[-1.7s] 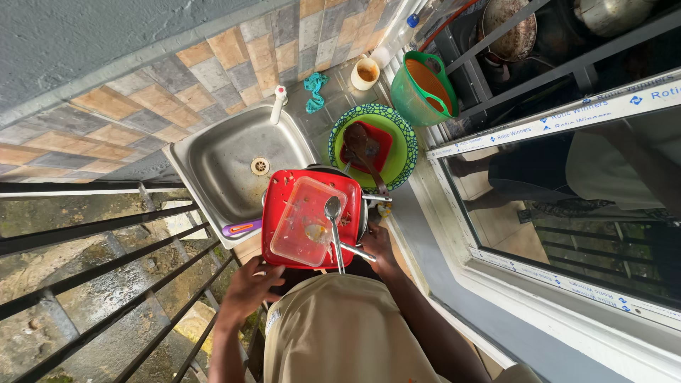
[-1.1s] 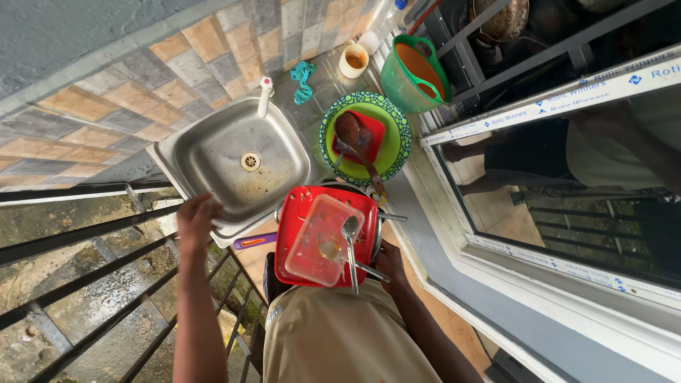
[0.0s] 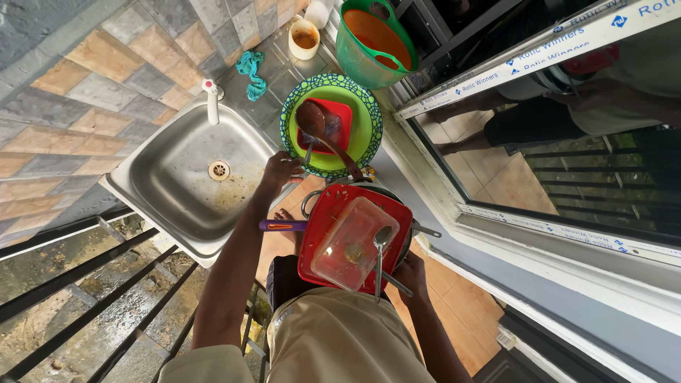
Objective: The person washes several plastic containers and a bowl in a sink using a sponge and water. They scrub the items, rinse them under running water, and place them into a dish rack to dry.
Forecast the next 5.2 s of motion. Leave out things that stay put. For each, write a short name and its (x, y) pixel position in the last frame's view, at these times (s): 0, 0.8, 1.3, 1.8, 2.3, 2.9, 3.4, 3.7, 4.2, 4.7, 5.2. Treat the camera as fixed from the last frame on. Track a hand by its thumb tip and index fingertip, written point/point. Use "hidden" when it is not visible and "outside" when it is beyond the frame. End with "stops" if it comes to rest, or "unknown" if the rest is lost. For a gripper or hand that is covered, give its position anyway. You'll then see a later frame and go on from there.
stack of dishes with red tray, clear container and cutlery: (354, 238) (361, 232) (356, 211) (326, 165) (298, 115) (293, 108) (291, 97) (289, 92) (289, 102) stops
green bowl with patterned rim: (331, 126) (299, 139) (233, 172) (210, 185) (219, 178) stops
small red square bowl: (325, 127) (294, 140) (228, 176) (209, 188) (218, 182) stops
brown wooden ladle: (328, 139) (304, 151) (241, 181) (222, 188) (231, 181) stops
crumpled bluish plastic wrapper: (332, 126) (303, 136) (239, 168) (217, 181) (225, 173) stops
small metal spoon: (309, 153) (285, 167) (232, 204) (218, 210) (231, 202) stops
orange colander with green rim: (377, 40) (377, 40) (377, 40) (377, 40) (377, 40) (377, 40) (377, 40) (377, 40) (377, 40) (388, 58) (369, 51)
translucent pink and green bowl: (363, 61) (363, 61) (363, 61) (363, 61) (363, 61) hidden hidden hidden hidden (385, 65) (368, 58)
left hand: (300, 159)/(296, 160) (274, 174)/(276, 169) (222, 215)/(219, 209) (209, 223)/(198, 214) (222, 214)/(227, 213) (268, 156)/(262, 153) (298, 154)/(296, 149) (303, 157)/(300, 151) (288, 150)/(274, 145) (304, 171)/(290, 168) (311, 178)/(302, 178)
right hand: (393, 256)/(387, 254) (397, 252)/(392, 246) (390, 240)/(384, 231) (355, 196)/(348, 187) (324, 144)/(325, 137) (330, 126)/(327, 125) (337, 131)/(326, 138) (333, 129)/(322, 139) (317, 145)/(314, 155) (393, 102)/(385, 118) (392, 85)/(395, 88)

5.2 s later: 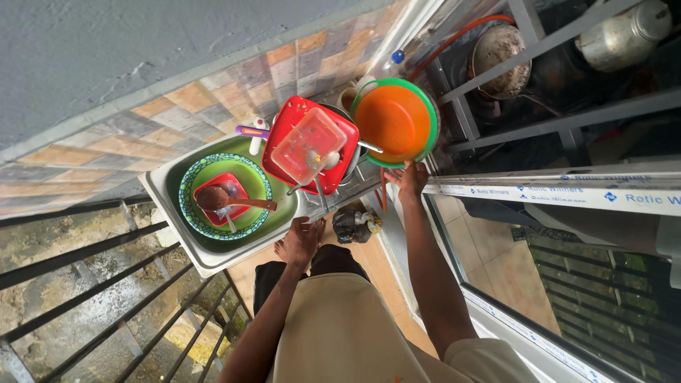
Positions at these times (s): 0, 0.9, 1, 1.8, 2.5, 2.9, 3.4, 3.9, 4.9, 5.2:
brown wooden ladle: (234, 201) (234, 201) (234, 201) (243, 209) (300, 240) (360, 209) (349, 196) (327, 216) stops
crumpled bluish plastic wrapper: (231, 193) (231, 193) (231, 193) (231, 193) (231, 193) (231, 193) (231, 193) (231, 193) (239, 212) (238, 206)
small metal spoon: (230, 221) (230, 221) (230, 221) (230, 221) (230, 221) (230, 221) (230, 221) (235, 228) (199, 223) (201, 226)
orange colander with green rim: (394, 123) (402, 136) stops
left hand: (315, 224)/(306, 221) (226, 260)/(223, 257) (218, 268)/(216, 266) (230, 275)/(228, 272) (266, 266)/(265, 261) (299, 253)/(298, 247) (277, 250)/(275, 247) (224, 247)/(216, 249) (186, 239)/(186, 236) (184, 250)/(180, 247)
right hand: (407, 157)/(408, 159) (292, 246)/(293, 241) (264, 244)/(263, 237) (258, 235)/(256, 230) (303, 269)/(305, 268) (355, 226)/(357, 235) (346, 202)/(349, 197) (285, 264)/(285, 261) (218, 216)/(218, 220) (203, 213)/(209, 209)

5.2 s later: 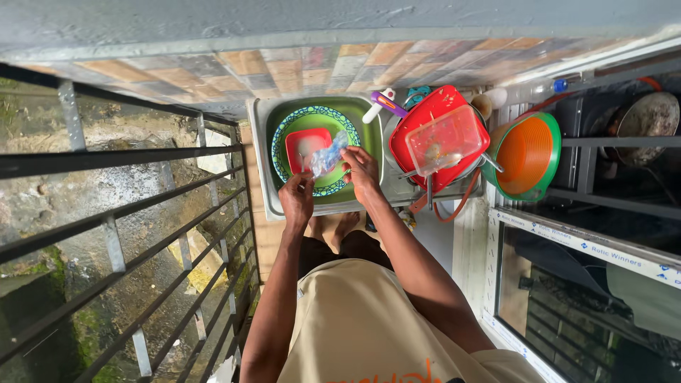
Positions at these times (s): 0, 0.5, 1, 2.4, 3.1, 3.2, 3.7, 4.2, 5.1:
crumpled bluish plastic wrapper: (329, 155) (339, 131) (339, 143) (364, 130) (353, 137) (352, 139) (354, 143) (421, 132) hidden
left hand: (312, 180)/(310, 175) (307, 174)/(304, 170) (332, 155)/(328, 140) (350, 153)/(345, 145) (346, 156)/(341, 149) (354, 159)/(346, 146) (368, 163)/(363, 155) (363, 160)/(359, 152) (318, 184)/(314, 179)
right hand: (342, 152)/(343, 151) (350, 142)/(351, 138) (354, 151)/(355, 143) (375, 144)/(378, 138) (381, 156)/(387, 150) (383, 157)/(387, 151) (401, 165)/(407, 157) (466, 150)/(471, 144) (366, 167)/(362, 159)

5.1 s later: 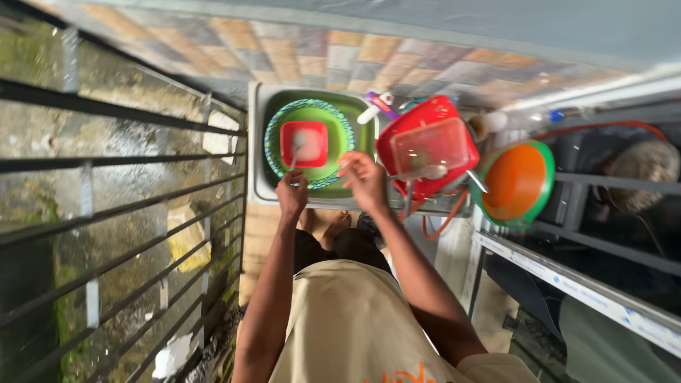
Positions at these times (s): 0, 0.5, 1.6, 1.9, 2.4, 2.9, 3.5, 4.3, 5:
small red square bowl: (304, 144) (293, 143) (300, 163) (326, 172) (343, 176) (345, 181) (351, 189) (376, 210) (547, 186)
small metal spoon: (296, 155) (283, 158) (296, 170) (318, 170) (338, 174) (352, 177) (350, 191) (358, 203) (521, 189)
left hand: (303, 178)/(299, 173) (275, 197)/(269, 189) (288, 187)/(285, 187) (308, 191)/(305, 192) (334, 193)/(330, 195) (348, 199)/(343, 201) (349, 204)/(344, 205) (354, 196)/(342, 209) (424, 220)/(416, 224)
right hand: (345, 166)/(343, 157) (310, 159)/(317, 156) (320, 183)/(321, 182) (341, 195)/(341, 193) (350, 201)/(347, 200) (349, 205)/(345, 207) (362, 206)/(358, 204) (395, 231)/(394, 225) (531, 217)/(532, 217)

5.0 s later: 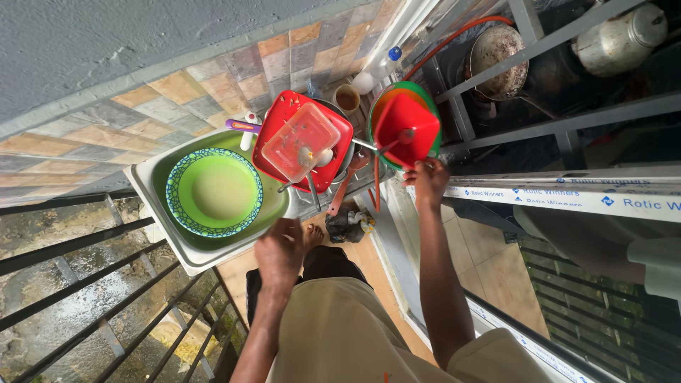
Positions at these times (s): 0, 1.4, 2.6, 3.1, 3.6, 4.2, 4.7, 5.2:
stack of dishes with red tray, clear container and cutlery: (304, 143) (293, 150) (292, 150) (337, 146) stops
small red square bowl: (408, 130) (354, 212) (353, 188) (358, 197) stops
small metal spoon: (397, 141) (347, 214) (346, 185) (353, 191) stops
orange colander with green rim: (402, 111) (402, 111) (402, 111) (398, 127) (414, 103) (365, 145) (353, 154) (411, 120)
translucent pink and green bowl: hidden hidden hidden (395, 130) (402, 109) (353, 141) (343, 148) (278, 140)
left hand: (301, 222)/(296, 229) (288, 213)/(284, 202) (296, 212)/(292, 195) (303, 219)/(298, 209) (335, 234)/(334, 229) (329, 198)/(305, 157) (325, 198)/(292, 163) (257, 200)/(229, 176)
right hand: (417, 161)/(420, 160) (371, 233)/(372, 232) (373, 202)/(366, 209) (398, 165)/(394, 169) (413, 154)/(405, 149) (390, 187)/(379, 181) (385, 179)/(384, 168) (423, 167)/(413, 160)

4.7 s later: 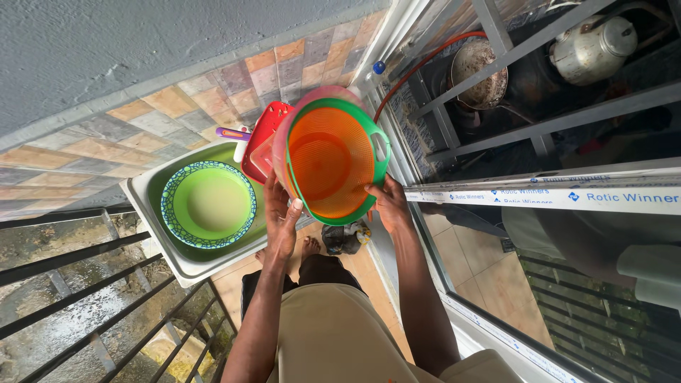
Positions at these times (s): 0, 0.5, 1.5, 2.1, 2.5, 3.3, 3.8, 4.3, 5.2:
green bowl with patterned rim: (209, 205) (209, 205) (209, 205) (189, 221) (189, 234) (170, 231) (139, 231) (136, 226) (265, 152)
orange colander with green rim: (335, 161) (394, 129) (403, 154) stops
translucent pink and green bowl: (321, 152) (259, 144) (129, 286) (79, 326) (80, 309) (64, 309) (76, 306) (94, 297) (158, 248)
left hand: (303, 199)/(273, 166) (236, 200)/(212, 178) (137, 321)/(118, 323) (90, 370)/(58, 372) (80, 352)/(48, 350) (65, 354)/(32, 354) (77, 350)/(45, 352) (94, 340)/(59, 343) (148, 283)/(128, 281)
right hand: (366, 185)/(365, 174) (405, 173)/(395, 167) (318, 242)/(319, 236) (234, 231)/(239, 228) (235, 248)/(236, 246) (214, 251)/(220, 247) (195, 256)/(196, 251) (203, 252)/(203, 248) (321, 202)/(320, 198)

